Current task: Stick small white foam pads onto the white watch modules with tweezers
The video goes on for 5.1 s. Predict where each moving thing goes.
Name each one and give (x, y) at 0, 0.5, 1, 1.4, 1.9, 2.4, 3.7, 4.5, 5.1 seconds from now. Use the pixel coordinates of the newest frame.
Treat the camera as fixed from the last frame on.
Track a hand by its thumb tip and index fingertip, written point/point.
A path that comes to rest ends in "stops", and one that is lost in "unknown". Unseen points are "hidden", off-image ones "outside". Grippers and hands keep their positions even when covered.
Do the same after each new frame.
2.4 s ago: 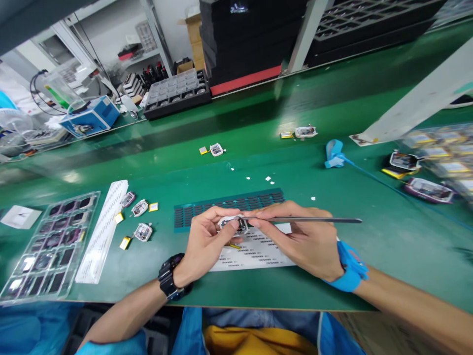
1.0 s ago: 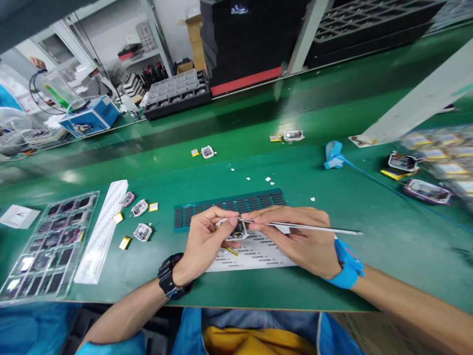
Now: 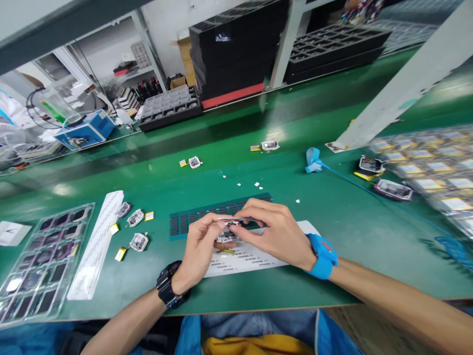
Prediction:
metal tweezers: (240, 220) (243, 205) (247, 188) (290, 183) (349, 236) (305, 234) (302, 227) (263, 211) (262, 209)
white watch module with battery: (226, 234) (225, 233) (217, 219) (224, 224) (236, 233) (241, 238) (238, 238) (242, 245) (242, 246)
left hand: (228, 220)/(234, 222) (227, 226)/(230, 220) (219, 217)/(216, 207) unknown
right hand: (234, 220)/(233, 222) (234, 220)/(235, 225) (244, 196)/(240, 203) (276, 178)/(269, 197) (316, 243)/(304, 239) (276, 238)/(280, 242) (276, 237)/(285, 230) (244, 235)/(251, 228) (241, 233)/(248, 224)

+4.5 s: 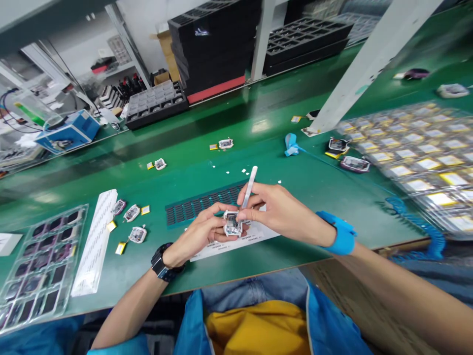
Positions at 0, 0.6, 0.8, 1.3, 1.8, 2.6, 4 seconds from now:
metal tweezers: (248, 191) (247, 189) (245, 190) (244, 191) (272, 181) (256, 182) (255, 179)
white watch module with battery: (233, 223) (233, 224) (233, 224) (233, 225) (225, 217) (211, 203) (210, 202)
left hand: (234, 221)/(238, 212) (233, 223)/(237, 212) (233, 224)/(236, 213) (235, 224)/(237, 214) (236, 225)/(226, 207) (218, 204)/(209, 193) (216, 202)/(209, 194)
right hand: (233, 214)/(239, 207) (231, 212)/(237, 204) (230, 213)/(236, 205) (229, 213)/(234, 206) (245, 195)/(255, 189) (237, 193)/(243, 191) (237, 189)/(240, 192)

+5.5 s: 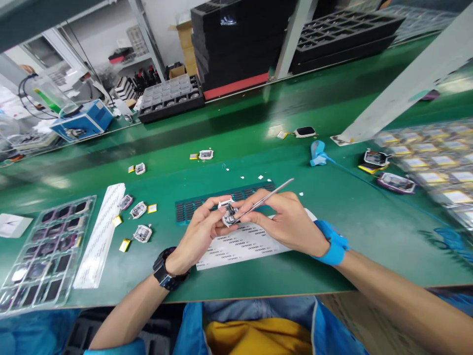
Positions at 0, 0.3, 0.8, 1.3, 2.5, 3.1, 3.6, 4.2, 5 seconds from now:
metal tweezers: (264, 199) (262, 202) (261, 204) (275, 199) (279, 174) (272, 176) (272, 176) (272, 169) hidden
white watch module with battery: (228, 212) (229, 213) (228, 210) (229, 211) (158, 153) (139, 161) stops
white watch module with battery: (140, 169) (140, 169) (140, 169) (140, 169) (140, 169) (127, 169) (170, 200) stops
white watch module with battery: (206, 155) (206, 155) (206, 155) (206, 155) (206, 155) (206, 155) (206, 155) (192, 157) (226, 213)
left hand: (232, 206)/(231, 200) (234, 207)/(231, 199) (238, 221)/(232, 199) (237, 223)/(232, 200) (169, 151)/(168, 148) (135, 164)/(128, 162) (177, 183)/(175, 173) (202, 164)/(189, 147) (240, 228)/(232, 206)
right hand: (237, 211)/(240, 217) (235, 212)/(237, 220) (235, 213)/(235, 219) (243, 214)/(243, 216) (252, 186)/(256, 186) (248, 187)/(252, 187) (250, 185)/(251, 188) (265, 177)/(253, 181) (245, 209)/(232, 217)

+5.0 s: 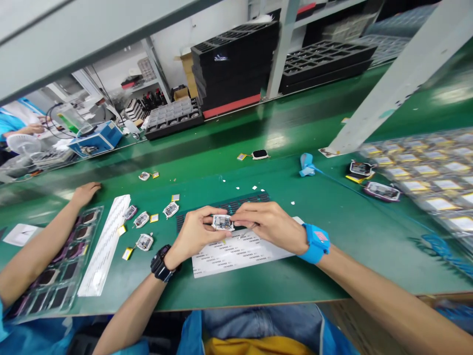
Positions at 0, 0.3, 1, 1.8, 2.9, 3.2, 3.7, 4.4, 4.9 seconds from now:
metal tweezers: hidden hidden hidden (247, 224) (240, 223) (236, 237) (291, 202) (283, 215) (286, 206)
white watch module with battery: (222, 222) (222, 222) (218, 214) (220, 218) (223, 222) (222, 223) (233, 249) (241, 256) (232, 240)
left hand: (234, 236)/(228, 215) (234, 237)/(228, 214) (229, 226)/(222, 207) (231, 226)/(225, 210) (224, 213)/(225, 214) (225, 213)/(225, 211) (242, 240)/(244, 226) (249, 252)/(256, 244) (239, 239)/(244, 233)
right hand: (238, 217)/(227, 225) (233, 215)/(228, 222) (239, 193)/(230, 195) (227, 210)/(224, 215) (227, 215)/(222, 220) (229, 214)/(225, 220) (274, 192)/(259, 223) (260, 229)/(265, 230) (267, 218)/(271, 216)

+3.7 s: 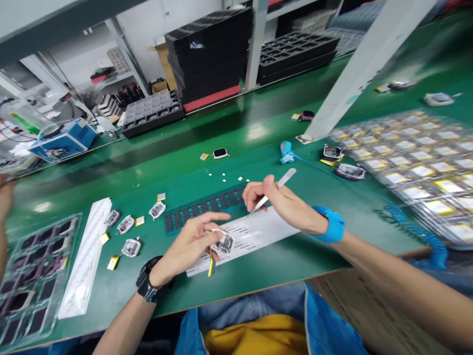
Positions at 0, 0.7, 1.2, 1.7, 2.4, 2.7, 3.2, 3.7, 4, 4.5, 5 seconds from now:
metal tweezers: (274, 189) (269, 202) (270, 193) (269, 209) (268, 230) (268, 231) (282, 208) (246, 190) (245, 191) (243, 190) (237, 184)
white watch module with battery: (223, 243) (231, 248) (222, 234) (204, 212) (215, 220) (215, 220) (204, 214) (198, 207) (203, 210) stops
left hand: (231, 232)/(232, 218) (239, 243)/(245, 234) (228, 231)/(233, 225) (211, 203)/(207, 197) (214, 215)/(217, 203) (216, 217)/(217, 203) (219, 213)/(209, 202) (209, 204)/(198, 196) (211, 208)/(204, 200) stops
right hand: (258, 181)/(246, 213) (248, 219)/(252, 219) (253, 207)/(257, 205) (236, 212)/(241, 213) (236, 225)/(242, 228) (234, 224)/(241, 228) (249, 210)/(254, 211) (232, 201)/(233, 202) (229, 200)/(231, 200) (227, 199)/(229, 201) (224, 197)/(231, 197)

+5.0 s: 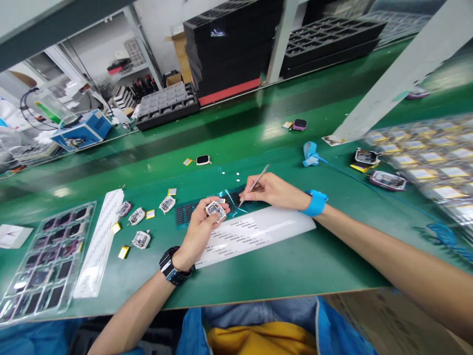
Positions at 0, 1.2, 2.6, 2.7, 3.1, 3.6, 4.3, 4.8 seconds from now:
metal tweezers: (253, 185) (255, 207) (264, 199) (264, 197) (266, 192) (270, 180) stops
white watch module with battery: (215, 210) (224, 219) (223, 219) (223, 220) (221, 214) (212, 204) (133, 172) (133, 172)
white watch module with black screen: (202, 160) (202, 160) (202, 160) (202, 160) (202, 160) (202, 160) (176, 167) (185, 174)
left hand: (223, 211)/(219, 200) (228, 206)/(235, 202) (241, 231)/(234, 205) (242, 231)/(234, 206) (236, 226)/(229, 197) (221, 201)/(218, 186) (173, 159)/(170, 156) (183, 166)/(190, 163)
right hand: (239, 198)/(245, 198) (232, 218)/(233, 223) (241, 218)/(244, 213) (242, 213)/(246, 209) (244, 203)/(249, 200) (249, 190)/(251, 192) (246, 188)/(248, 192) (250, 183)/(250, 188)

